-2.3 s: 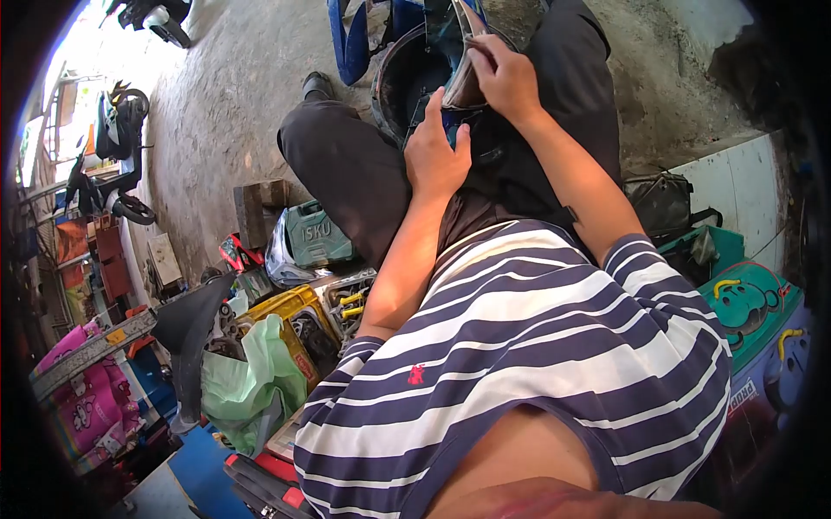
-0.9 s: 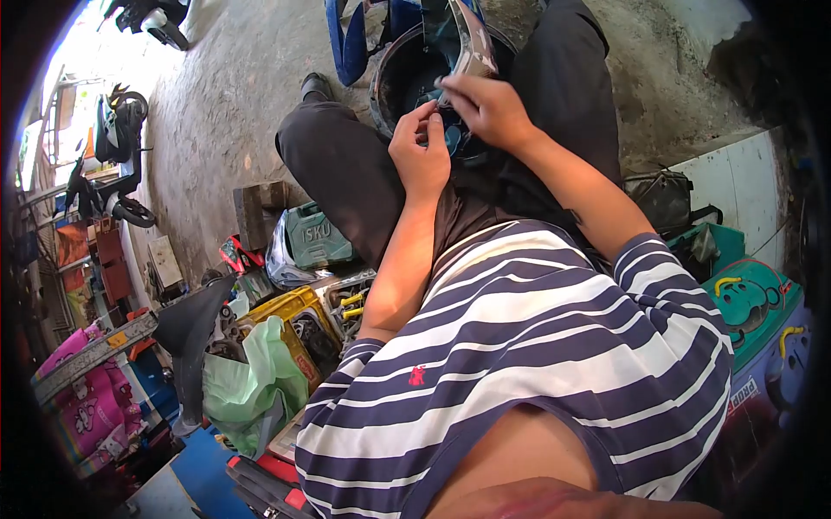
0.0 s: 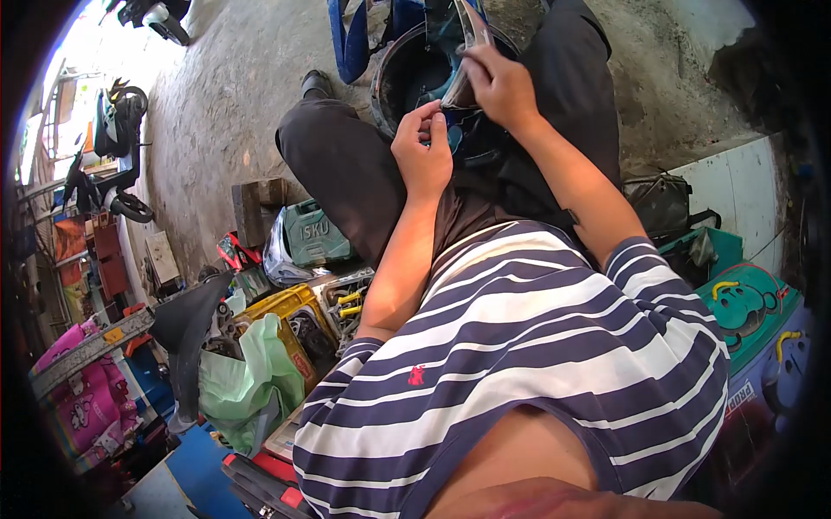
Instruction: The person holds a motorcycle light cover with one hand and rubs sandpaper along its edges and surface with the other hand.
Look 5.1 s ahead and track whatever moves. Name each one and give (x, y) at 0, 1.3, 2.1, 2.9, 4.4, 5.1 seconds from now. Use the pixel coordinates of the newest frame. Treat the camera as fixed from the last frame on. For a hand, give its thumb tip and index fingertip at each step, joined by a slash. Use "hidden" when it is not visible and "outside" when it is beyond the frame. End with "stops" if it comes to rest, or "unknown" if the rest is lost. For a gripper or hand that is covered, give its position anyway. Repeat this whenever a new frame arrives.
small piece of sandpaper: (462, 51) (468, 49) (442, 85) (470, 48) (444, 82) (459, 63)
right hand: (463, 69)/(458, 58) (464, 62)/(464, 52) (449, 98)/(444, 87) (471, 57)/(471, 46) (455, 85)/(450, 72) (463, 72)/(463, 62)

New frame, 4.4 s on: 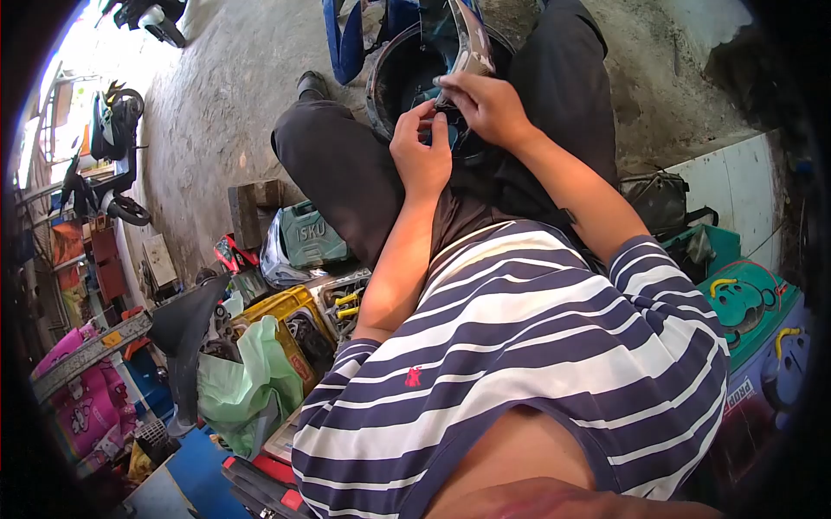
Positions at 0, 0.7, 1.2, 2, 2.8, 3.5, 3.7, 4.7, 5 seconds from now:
small piece of sandpaper: (439, 82) (454, 63) (444, 74) (456, 59) (463, 50) (467, 60) (481, 49) (480, 47) (474, 48)
right hand: (450, 85)/(445, 72) (458, 72)/(458, 61) (448, 83)/(446, 70) (461, 69)/(461, 58) (461, 64)/(461, 55) (467, 66)/(475, 63) (471, 51)/(481, 58) (470, 55)/(477, 51) (465, 55)/(469, 53)

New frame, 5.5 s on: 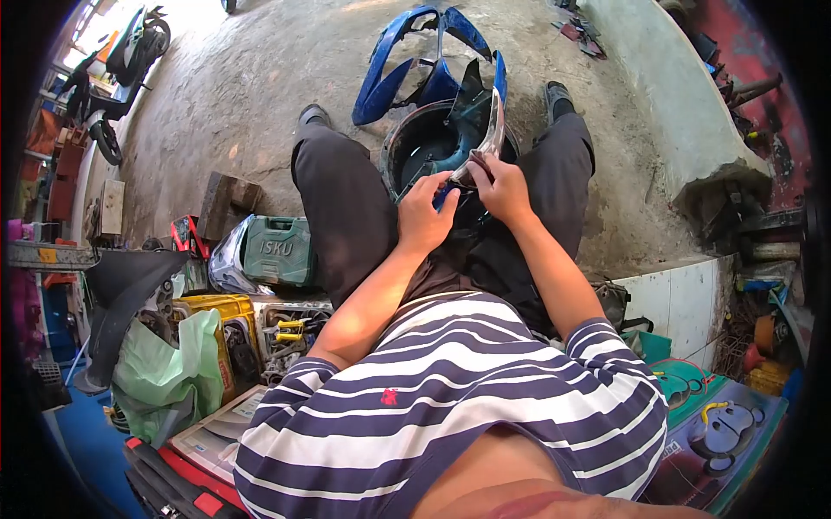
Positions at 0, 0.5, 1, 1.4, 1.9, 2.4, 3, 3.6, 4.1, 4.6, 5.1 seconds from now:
small piece of sandpaper: (475, 157) (497, 141) (476, 153) (496, 141) (472, 160) (497, 144) (475, 153) (490, 145) (473, 155) (485, 140) (485, 140)
right hand: (474, 161)/(477, 157) (483, 145)/(484, 142) (472, 159)/(475, 154) (489, 142)/(488, 146) (469, 164)/(478, 170) (485, 147)/(487, 148) (472, 160)/(473, 154) (482, 149)/(484, 149) (471, 162)/(472, 153) (478, 147)/(480, 138) (480, 148)/(481, 143)

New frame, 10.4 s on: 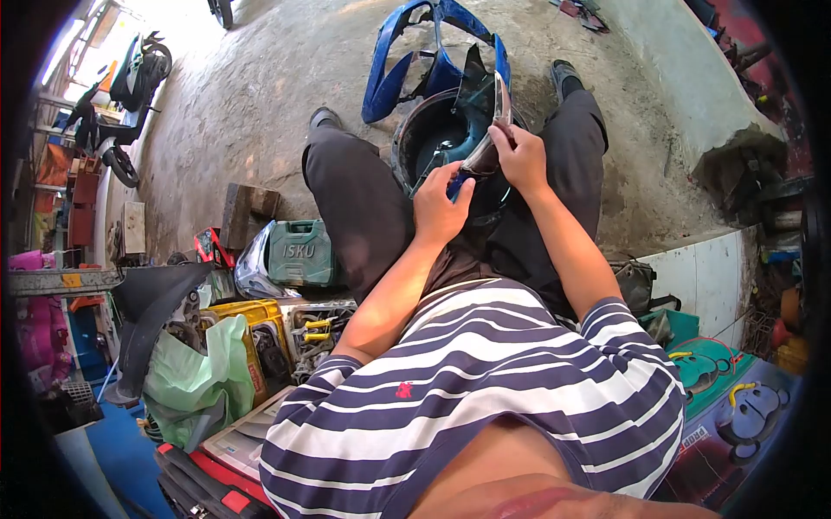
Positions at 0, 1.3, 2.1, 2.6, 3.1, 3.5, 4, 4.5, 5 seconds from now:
small piece of sandpaper: (500, 125) (498, 122) (474, 146) (493, 123) (477, 142) (487, 133) (477, 142) (501, 123) (480, 138)
right hand: (487, 134)/(489, 128) (486, 132)/(489, 128) (475, 149)/(480, 147) (481, 137)/(494, 147) (478, 148)/(480, 139) (479, 145)/(482, 138) (477, 145)/(479, 139) (487, 131)/(487, 128) (481, 139)/(482, 131)

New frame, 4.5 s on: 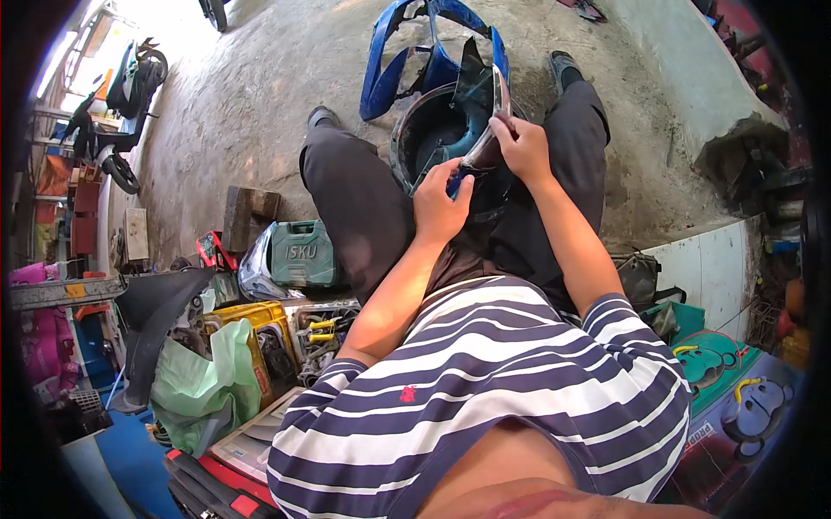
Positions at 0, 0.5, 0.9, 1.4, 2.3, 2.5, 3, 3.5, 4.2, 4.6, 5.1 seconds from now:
small piece of sandpaper: (500, 117) (479, 133) (496, 119) (485, 128) (491, 119) (499, 116) (489, 121) (497, 114) (503, 113) (483, 127) (504, 111)

